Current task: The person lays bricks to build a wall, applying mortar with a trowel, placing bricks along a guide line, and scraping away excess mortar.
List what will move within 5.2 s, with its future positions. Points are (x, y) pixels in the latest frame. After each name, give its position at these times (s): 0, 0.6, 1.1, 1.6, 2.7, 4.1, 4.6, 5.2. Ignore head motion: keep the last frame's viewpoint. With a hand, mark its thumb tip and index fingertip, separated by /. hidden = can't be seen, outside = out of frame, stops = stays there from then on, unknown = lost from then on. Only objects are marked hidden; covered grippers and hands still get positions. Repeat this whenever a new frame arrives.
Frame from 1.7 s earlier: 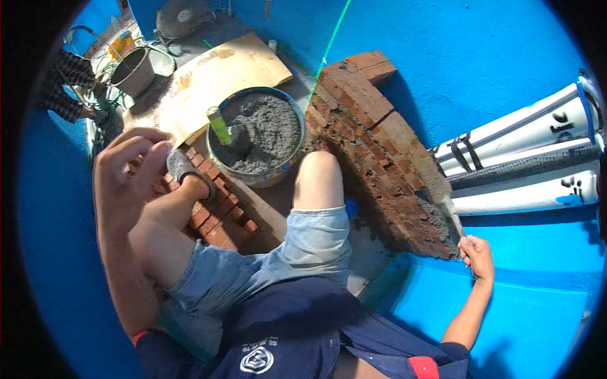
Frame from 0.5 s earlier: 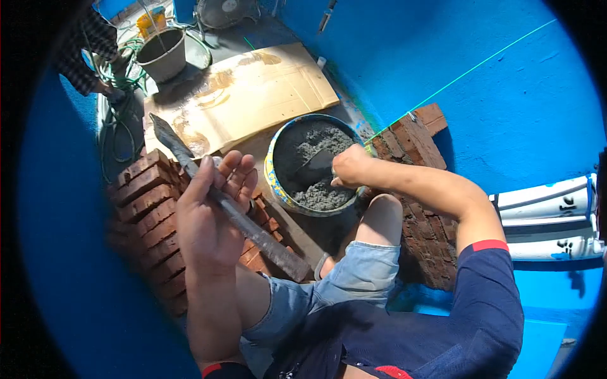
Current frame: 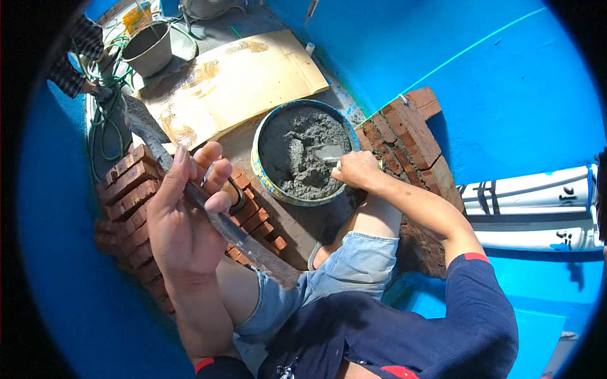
all-metal brick cleaver trowel: (201, 199) (213, 194) (235, 204) (244, 205) (245, 199) (251, 221) (242, 209) (236, 202)
green-handled trowel: (337, 157) (331, 154) (364, 122) (362, 116) (328, 179) (474, 246) (377, 146) (335, 146)
left hand: (172, 157)/(192, 160) (197, 156)/(218, 170) (220, 167)/(243, 175) (236, 179)/(255, 190) (246, 183)/(255, 195) (248, 155)/(254, 163) (241, 176)/(246, 173) (238, 179)/(246, 190)
right hand: (334, 173)/(349, 170) (326, 171)/(329, 167) (359, 141)/(362, 142) (356, 139)/(366, 139) (337, 174)/(345, 188) (483, 261)/(471, 264) (383, 184)/(393, 171) (332, 180)/(333, 171)

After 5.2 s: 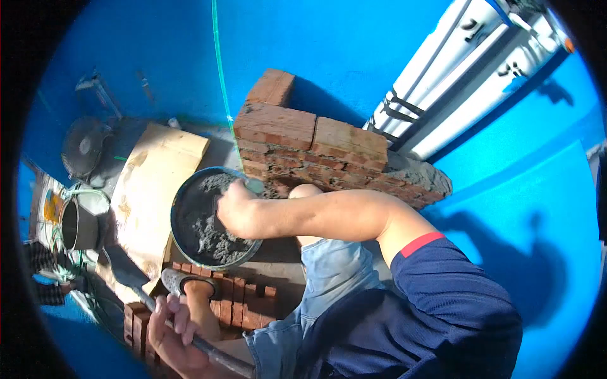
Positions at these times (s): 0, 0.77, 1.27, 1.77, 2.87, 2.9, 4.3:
all-metal brick cleaver trowel: (166, 316) (175, 230) (305, 151) (316, 162) (314, 187) (318, 187) (433, 242)
green-handled trowel: (220, 204) (253, 244) stops
full red brick: hidden outside outside (227, 377) outside outside (437, 151)
left hand: (156, 302)/(166, 304) (205, 275)/(186, 264) outside (232, 359)/(236, 352) outside outside (431, 172)/(434, 135)
right hand: (245, 227)/(242, 218) (264, 270)/(262, 272) (319, 201)/(322, 215) (342, 226)/(333, 218) (332, 217)/(332, 225) (330, 220)/(333, 229) (412, 266)/(413, 278)

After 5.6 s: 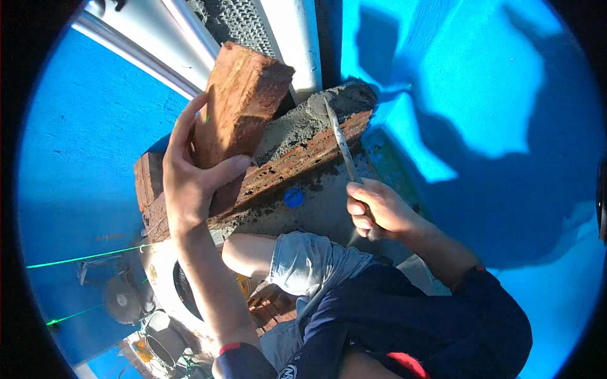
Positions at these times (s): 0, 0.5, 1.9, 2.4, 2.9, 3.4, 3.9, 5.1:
all-metal brick cleaver trowel: (347, 159) (289, 193) (386, 171) (352, 133) (356, 124) (338, 112) (344, 108) (310, 118)
full red brick: (235, 118) (185, 185) (294, 117) (284, 124) (288, 121) (288, 121) (296, 118) (288, 122)
left hand: (249, 163)/(209, 97) (205, 214)/(158, 166) (298, 142)/(291, 98) (291, 137)/(287, 105) (297, 237)/(280, 214) (269, 153)/(254, 133) (274, 144)/(256, 119) (262, 171)/(259, 148)
right hand: (351, 187)/(355, 199) (284, 213)/(290, 225) (394, 212)/(393, 221) (378, 177)/(373, 179) (372, 161)/(370, 165) (372, 155)/(366, 134) (374, 145)/(365, 130) (345, 148)/(336, 136)

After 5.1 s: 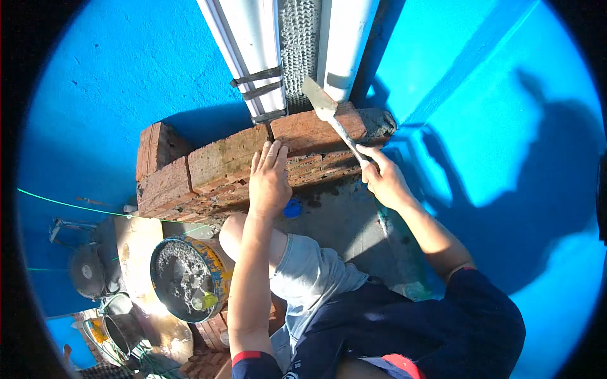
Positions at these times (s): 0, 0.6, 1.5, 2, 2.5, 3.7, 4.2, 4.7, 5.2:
all-metal brick cleaver trowel: (340, 130) (394, 193) (326, 156) (409, 128) (402, 168) (401, 169) (401, 168) (382, 170) (378, 168)
full red brick: (316, 130) (316, 130) (316, 130) (316, 130) (323, 128) (328, 128) (329, 128) (326, 131) (321, 130)
left hand: (281, 169)/(284, 146) (290, 222)/(289, 208) (310, 242)/(308, 229) (292, 158)/(283, 122) (292, 159)/(294, 112) (304, 148)/(314, 113) (304, 147)/(316, 110) (304, 146)/(316, 109) (221, 152)/(226, 136)
right hand: (365, 164)/(359, 152) (428, 205)/(439, 202) (371, 151)/(381, 142) (439, 156)/(438, 174) (424, 191)/(419, 212) (424, 191)/(421, 214) (423, 191)/(423, 214) (407, 190)/(411, 215) (401, 188)/(400, 211)

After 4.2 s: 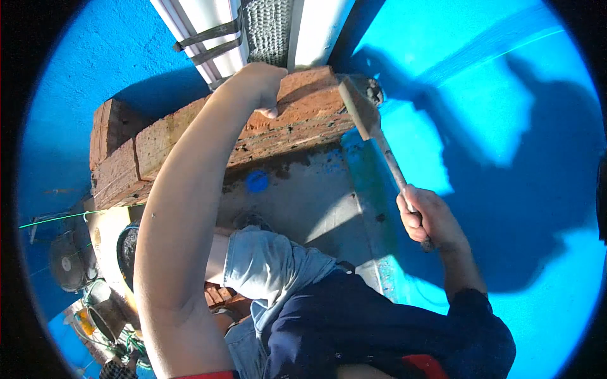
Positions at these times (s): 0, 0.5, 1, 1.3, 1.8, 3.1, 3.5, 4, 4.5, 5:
all-metal brick cleaver trowel: (386, 153) (362, 155) (357, 153) (265, 152) (281, 157) (151, 258) (200, 243) (209, 235) (212, 243) (210, 276)
full red brick: (299, 95) (295, 99) (284, 100) stops
short red brick piece: hidden hidden hidden hidden hidden hidden (251, 281) (251, 283) (238, 292) hidden
left hand: (267, 118)/(285, 72) (267, 117)/(285, 71) (167, 132)/(173, 111) (152, 182)/(165, 148) (149, 193)/(149, 165) (280, 334)/(278, 333) (264, 340)/(265, 340) (242, 337)/(242, 338) (245, 340)/(245, 341) (218, 318)/(215, 320)
right hand: (411, 185)/(407, 212) (391, 184)/(392, 213) (384, 181)/(379, 208) (318, 179)/(321, 211) (316, 216)/(327, 228) (204, 269)/(216, 272) (251, 281)/(268, 279) (256, 278)/(271, 276) (253, 285)/(268, 281) (269, 301)/(279, 295)

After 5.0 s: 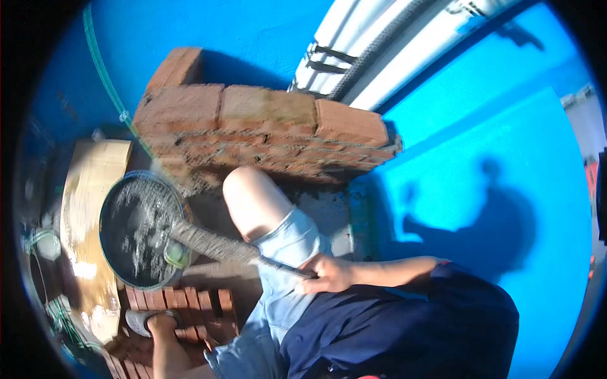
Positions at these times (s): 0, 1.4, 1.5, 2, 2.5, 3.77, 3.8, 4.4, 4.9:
all-metal brick cleaver trowel: (237, 253) (308, 60) (370, 19) (324, 48) (332, 77) (407, 141) (411, 145) (423, 220) (408, 215)
short red brick piece: hidden (231, 77) (231, 76) (228, 95) (217, 75) (318, 164) (324, 164) hidden hidden
left hand: (184, 327)/(178, 329) (254, 51)/(246, 60) (248, 55)/(240, 63) (244, 77)/(238, 83) (239, 60)/(236, 49) (379, 172)/(334, 139) (387, 173)/(345, 139) (405, 148)/(407, 137) (398, 154)/(398, 147)
right hand: (302, 289)/(312, 285) (347, 99)/(346, 120) (393, 76)/(379, 101) (353, 87)/(351, 108) (349, 113)/(349, 134) (371, 185)/(378, 171) (376, 186)/(383, 173) (391, 247)/(394, 244) (389, 245)/(385, 247)

